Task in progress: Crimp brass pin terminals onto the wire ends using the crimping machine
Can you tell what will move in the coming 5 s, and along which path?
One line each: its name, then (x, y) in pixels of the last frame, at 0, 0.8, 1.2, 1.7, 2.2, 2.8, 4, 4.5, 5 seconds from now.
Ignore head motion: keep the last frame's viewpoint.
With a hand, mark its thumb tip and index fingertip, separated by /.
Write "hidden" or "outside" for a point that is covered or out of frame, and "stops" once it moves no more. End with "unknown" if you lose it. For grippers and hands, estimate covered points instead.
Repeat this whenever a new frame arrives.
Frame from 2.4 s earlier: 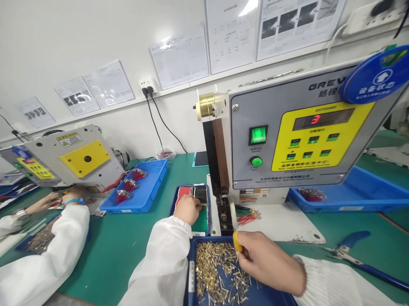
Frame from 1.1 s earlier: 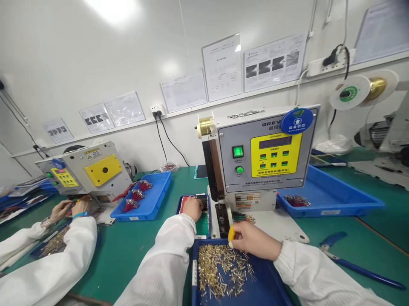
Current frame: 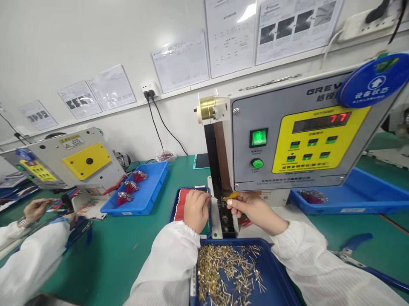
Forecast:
short colored wires: (213, 198) (216, 199) (217, 200) (218, 199) (218, 200) (219, 201) (219, 200) (253, 199) (248, 210)
left hand: (207, 197)/(212, 198) (209, 201)/(215, 200) (210, 202)/(216, 200) (211, 201)/(216, 199) (211, 201)/(216, 200) (212, 202)/(217, 202) (213, 202)/(214, 202) (207, 196)/(200, 209) (202, 199)/(209, 203)
right hand: (226, 199)/(230, 206) (227, 199)/(231, 206) (227, 198)/(230, 206) (228, 197)/(231, 205) (228, 198)/(231, 205) (227, 197)/(232, 205) (227, 198)/(233, 206) (264, 204)/(260, 204) (260, 206)/(261, 210)

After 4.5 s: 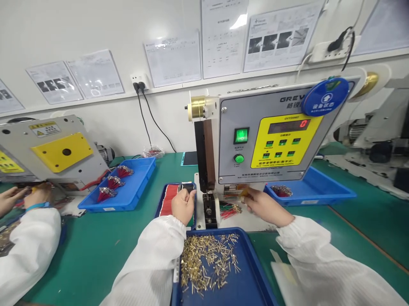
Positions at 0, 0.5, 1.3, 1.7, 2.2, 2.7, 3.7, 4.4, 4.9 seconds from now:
short colored wires: (233, 193) (228, 203) hidden hidden hidden hidden hidden hidden hidden
left hand: (193, 190)/(186, 202) (188, 193)/(194, 197) (195, 191)/(194, 201) (196, 191)/(194, 202) (189, 191)/(189, 191) (167, 196)/(170, 197) (167, 194)/(171, 196) (167, 194)/(170, 194) (185, 202)/(188, 204)
right hand: (242, 196)/(239, 197) (239, 199)/(240, 202) (242, 236)/(240, 242) (232, 252)/(231, 250) (228, 253)/(230, 252) (224, 250)/(231, 252) (222, 240)/(224, 247) (221, 240)/(221, 246) (223, 238)/(225, 246)

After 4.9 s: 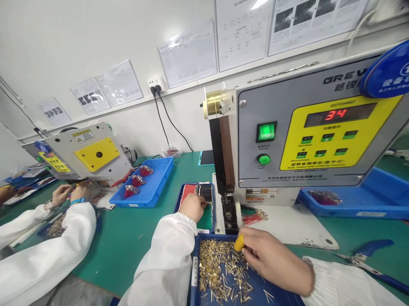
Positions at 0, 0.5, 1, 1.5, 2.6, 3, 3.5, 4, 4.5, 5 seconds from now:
short colored wires: (207, 202) (207, 202) hidden hidden (221, 195) stops
left hand: (203, 204)/(206, 206) (203, 200)/(206, 200) (201, 198)/(206, 201) (202, 196)/(204, 198) (213, 197)/(220, 196) stops
right hand: (246, 247)/(247, 257) (242, 243)/(240, 248) (242, 245)/(237, 239) (234, 214)/(236, 212) (230, 195)/(233, 202) stops

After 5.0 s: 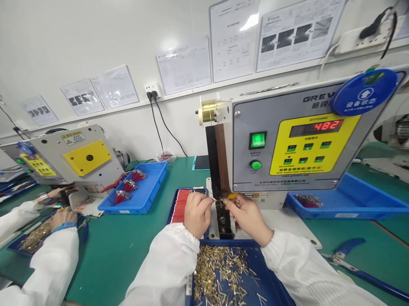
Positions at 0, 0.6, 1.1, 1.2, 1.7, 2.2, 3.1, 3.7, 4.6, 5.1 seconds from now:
brass pin terminal: (223, 201) (234, 201) hidden hidden hidden hidden hidden hidden hidden hidden
short colored wires: (217, 200) (231, 207) (242, 212) (242, 212) hidden hidden hidden hidden hidden hidden
short colored wires: hidden hidden hidden hidden hidden hidden (201, 206) (206, 204) (215, 199) (215, 200)
left hand: (208, 202)/(214, 202) (209, 202)/(213, 201) (208, 202)/(212, 201) (208, 202)/(213, 201) (210, 202)/(214, 202) (199, 201)/(202, 205) (197, 201)/(200, 203) (196, 202)/(199, 205) (208, 201)/(213, 200) (208, 201)/(215, 201)
right hand: (226, 199)/(230, 206) (236, 200)/(239, 206) (256, 210)/(254, 214) (256, 210)/(256, 215) (239, 269)/(243, 262) (240, 254)/(240, 259) (235, 247)/(232, 251) (231, 233)/(227, 237) (225, 200)/(228, 206) (225, 199)/(228, 206)

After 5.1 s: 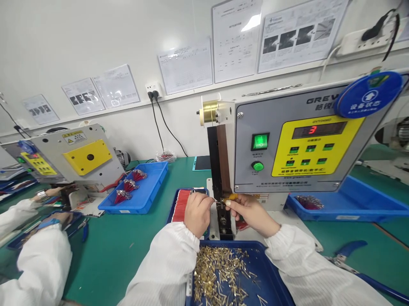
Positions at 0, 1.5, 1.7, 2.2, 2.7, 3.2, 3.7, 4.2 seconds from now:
short colored wires: (216, 201) (217, 201) (217, 201) (217, 201) (217, 201) (218, 201) (244, 213) (241, 212)
right hand: (226, 200)/(228, 207) (226, 199)/(229, 206) (226, 199)/(229, 206) (226, 200)/(229, 205) (226, 199)/(229, 205) (228, 198)/(232, 206) (257, 210)/(261, 215) (252, 211)/(253, 215)

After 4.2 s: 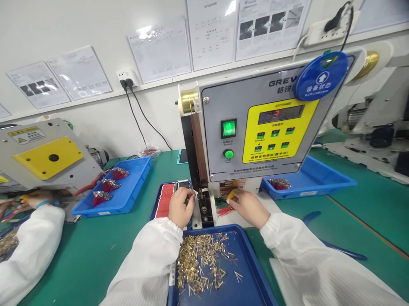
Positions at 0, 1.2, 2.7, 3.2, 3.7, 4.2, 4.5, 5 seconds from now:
short colored wires: hidden (175, 189) (186, 200) (186, 199) (190, 196) (195, 191) stops
left hand: (192, 194)/(195, 197) (176, 191)/(179, 188) (181, 202)/(184, 203) (182, 194)/(184, 197) (182, 191)/(185, 194) (189, 194)/(194, 193) stops
right hand: (231, 198)/(232, 202) (214, 246)/(220, 252) (216, 237)/(218, 242) (210, 235)/(221, 241) (204, 233)/(207, 234) (206, 197)/(207, 199) (203, 192)/(207, 198) (204, 190)/(208, 196)

